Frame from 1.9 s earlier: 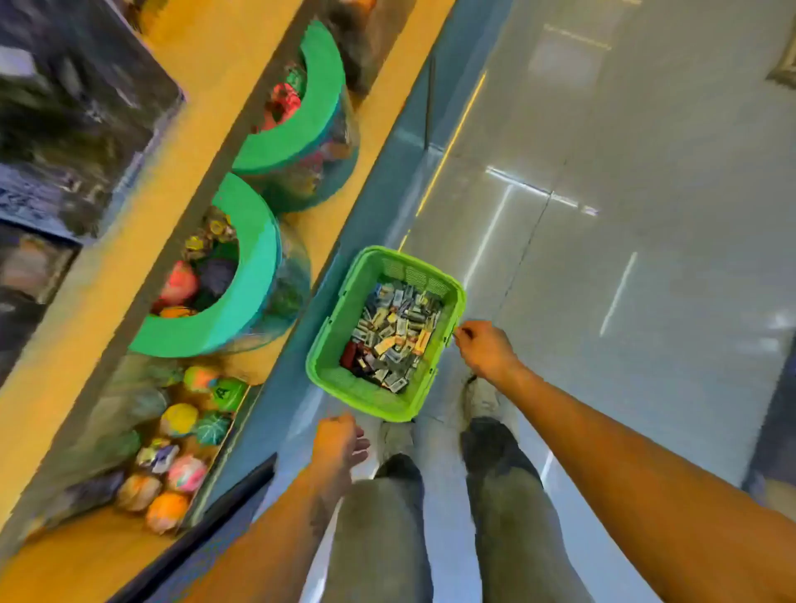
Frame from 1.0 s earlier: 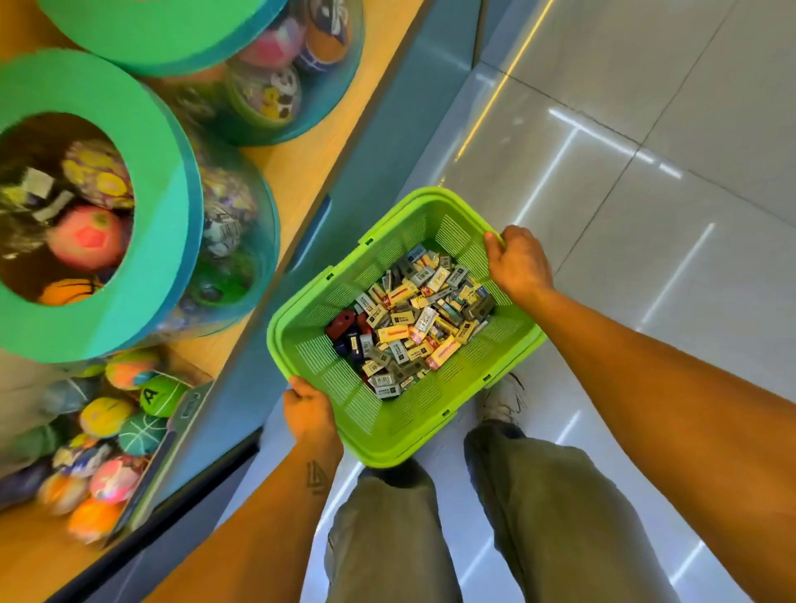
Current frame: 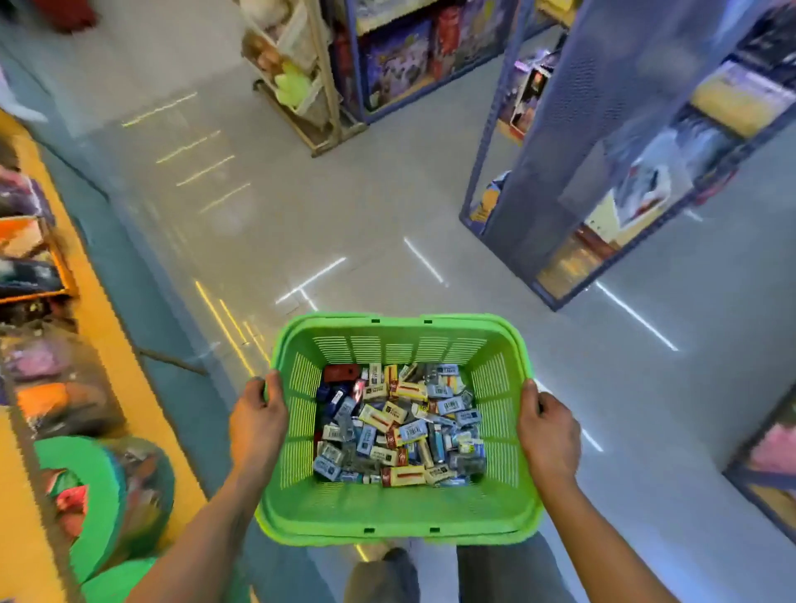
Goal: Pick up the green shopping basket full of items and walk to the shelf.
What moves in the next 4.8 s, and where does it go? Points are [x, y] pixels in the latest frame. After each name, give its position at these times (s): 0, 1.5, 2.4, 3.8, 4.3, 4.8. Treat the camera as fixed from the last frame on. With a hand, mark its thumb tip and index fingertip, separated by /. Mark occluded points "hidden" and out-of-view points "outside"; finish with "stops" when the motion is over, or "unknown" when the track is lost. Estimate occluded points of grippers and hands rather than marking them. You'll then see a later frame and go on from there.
green plastic shopping basket: [400, 429] outside outside outside outside outside
left hand: [288, 367]/[288, 401] outside outside outside outside outside
right hand: [553, 391]/[544, 429] outside outside outside outside outside

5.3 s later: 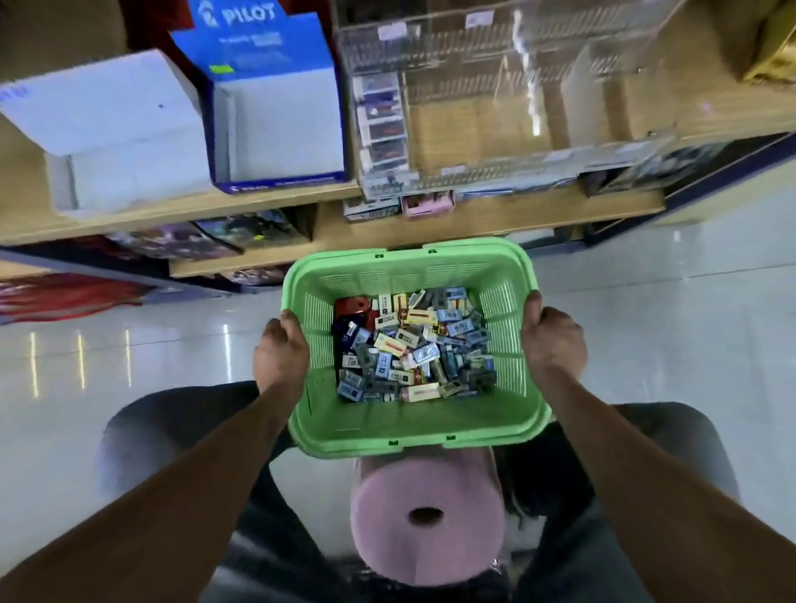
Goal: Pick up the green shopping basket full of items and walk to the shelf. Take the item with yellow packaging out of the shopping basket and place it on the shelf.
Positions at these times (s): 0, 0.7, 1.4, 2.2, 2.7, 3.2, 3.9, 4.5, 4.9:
green plastic shopping basket: [417, 348] [397, 331] [396, 342] [401, 332] stops
left hand: [282, 314]/[291, 335] [299, 303]/[305, 319] [317, 308]/[304, 308] [354, 315]/[351, 300] [365, 336]/[356, 313] [371, 338]/[365, 318] [362, 340]/[359, 323] [365, 338]/[354, 328] [349, 317]/[353, 320]
right hand: [539, 288]/[534, 335] [484, 289]/[491, 306] [456, 295]/[475, 276] [391, 325]/[379, 296] [380, 347]/[370, 315] [399, 336]/[397, 321] [404, 331]/[399, 315] [399, 336]/[396, 324] [367, 304]/[369, 303]

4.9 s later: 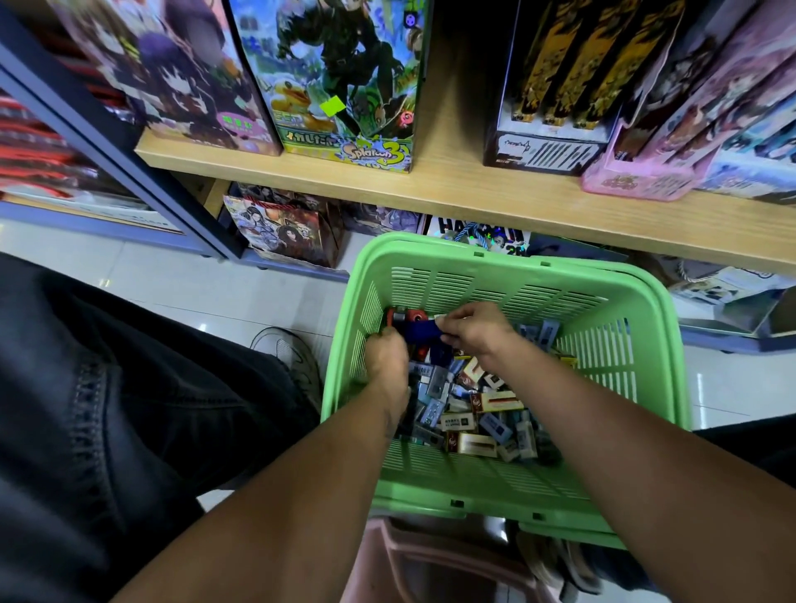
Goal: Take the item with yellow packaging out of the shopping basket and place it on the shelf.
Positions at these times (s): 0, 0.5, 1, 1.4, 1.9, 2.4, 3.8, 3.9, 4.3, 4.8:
dark blue rounded eraser case: [442, 353] [442, 353] [442, 353] [442, 353] [442, 353] [442, 353] [443, 348] [445, 350] [443, 348] [446, 370]
dark blue rounded eraser case: [420, 332] [403, 362] stops
left hand: [397, 339]/[399, 346] [404, 403]/[396, 392] [404, 405]/[398, 393] [396, 433]/[423, 396] [525, 425]/[530, 392] [403, 385]/[402, 383] [431, 439]/[441, 417] [430, 440]/[439, 414] [443, 435]/[464, 421] [450, 437]/[476, 412]
right hand: [435, 327]/[441, 324] [440, 385]/[417, 357] [443, 399]/[418, 378] [464, 423]/[431, 414] [566, 391]/[553, 401] [439, 403]/[424, 393] [449, 410]/[437, 380] [452, 409]/[437, 373] [456, 395]/[444, 381] [527, 373]/[490, 381]

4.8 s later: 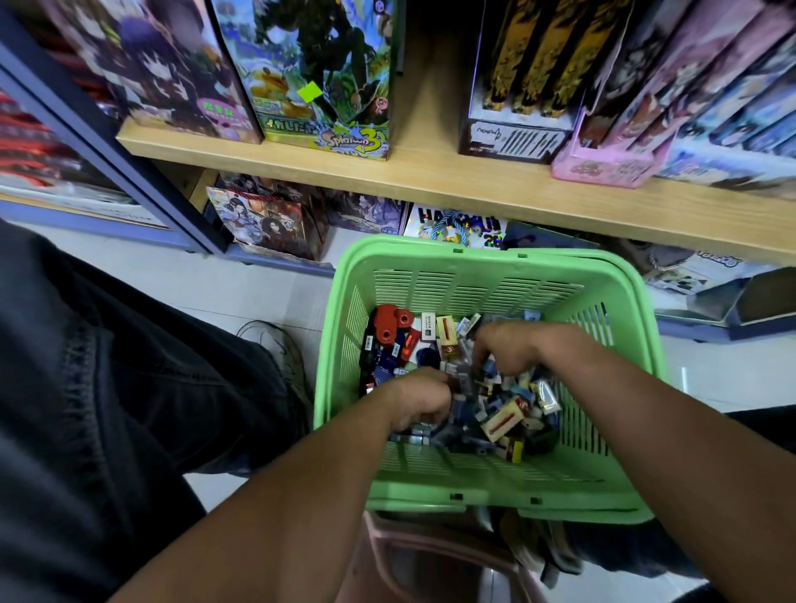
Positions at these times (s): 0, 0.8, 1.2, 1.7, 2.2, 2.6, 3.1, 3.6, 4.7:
dark blue rounded eraser case: [428, 358] [422, 363] [421, 386] [394, 357] [379, 335] [384, 324] [387, 341] stops
left hand: [431, 423]/[458, 399] [403, 405]/[397, 391] [391, 418]/[391, 401] [392, 411]/[393, 379] [381, 394]/[393, 366] [391, 399]/[393, 372] [396, 403]/[411, 377] [434, 403]/[422, 378] [431, 423]/[434, 390]
right hand: [506, 359]/[471, 368] [435, 358]/[416, 341] [433, 382]/[430, 363] [407, 364]/[407, 353] [439, 345]/[425, 342] [439, 421]/[418, 400] [467, 348]/[453, 325] [460, 376]/[441, 351] [478, 366]/[449, 366]

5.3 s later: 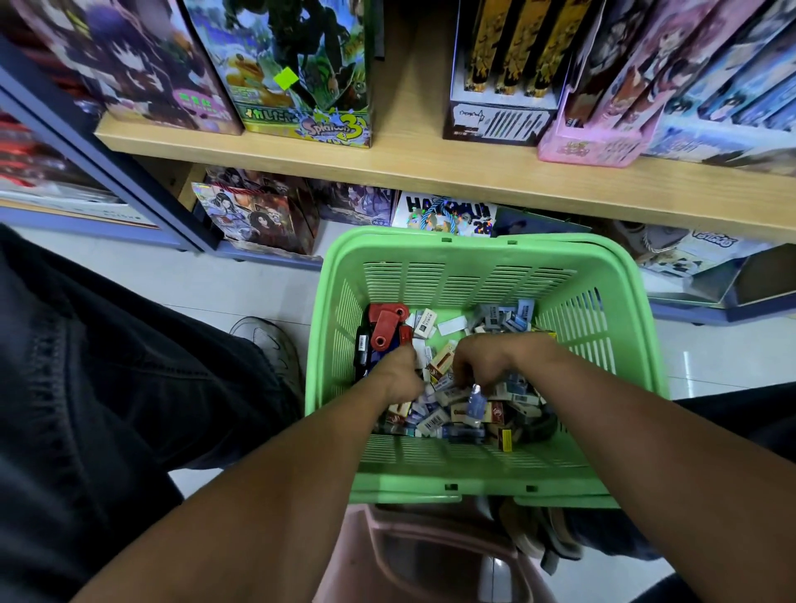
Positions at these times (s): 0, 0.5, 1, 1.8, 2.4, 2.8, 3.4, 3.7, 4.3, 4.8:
bunch of yellow-packaged erasers: hidden hidden hidden hidden hidden [445, 354] [436, 382] [439, 385] [448, 376] [456, 358]
left hand: [417, 389]/[419, 370] [438, 374]/[428, 355] [432, 367]/[427, 368] [430, 358]/[445, 327] [435, 366]/[434, 351] [447, 369]/[432, 359] [465, 388]/[467, 357] [455, 385]/[459, 366] [465, 371]/[465, 348] [485, 358]/[462, 322]
right hand: [487, 390]/[461, 383] [480, 416]/[452, 375] [478, 407]/[469, 390] [475, 353]/[482, 348] [482, 359]/[487, 354] [476, 359]/[476, 345] [493, 396]/[485, 386] [505, 435]/[503, 425] [487, 361]/[472, 355] [516, 329]/[519, 321]

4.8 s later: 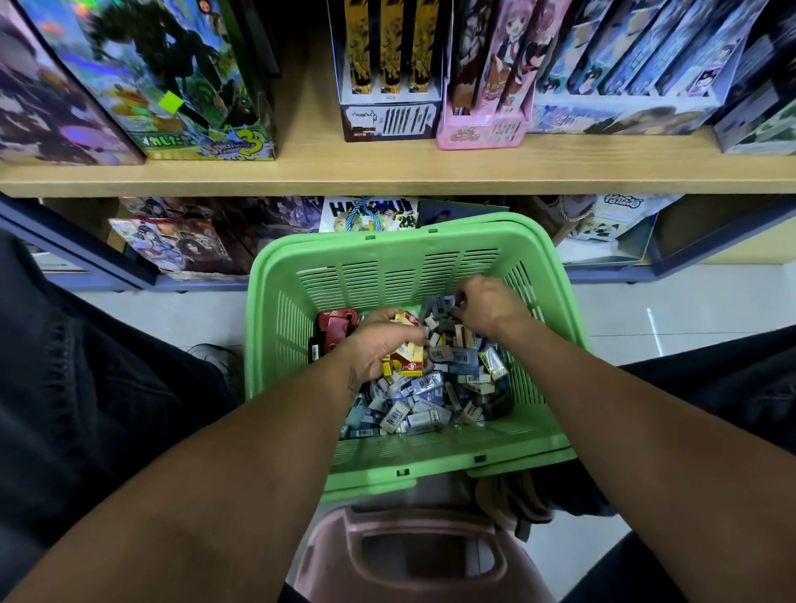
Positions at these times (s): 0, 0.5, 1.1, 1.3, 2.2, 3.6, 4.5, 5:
bunch of yellow-packaged erasers: [404, 351] [396, 335] [380, 265] [378, 219] hidden hidden hidden outside
single yellow-packaged eraser: [463, 336] [440, 323] [440, 252] [451, 203] hidden hidden hidden outside
left hand: [429, 345]/[407, 316] [426, 337]/[403, 301] [442, 250]/[425, 236] [452, 184]/[425, 174] unknown
right hand: [459, 313]/[461, 306] [430, 320]/[425, 303] [441, 238]/[449, 213] [446, 176]/[455, 145] unknown

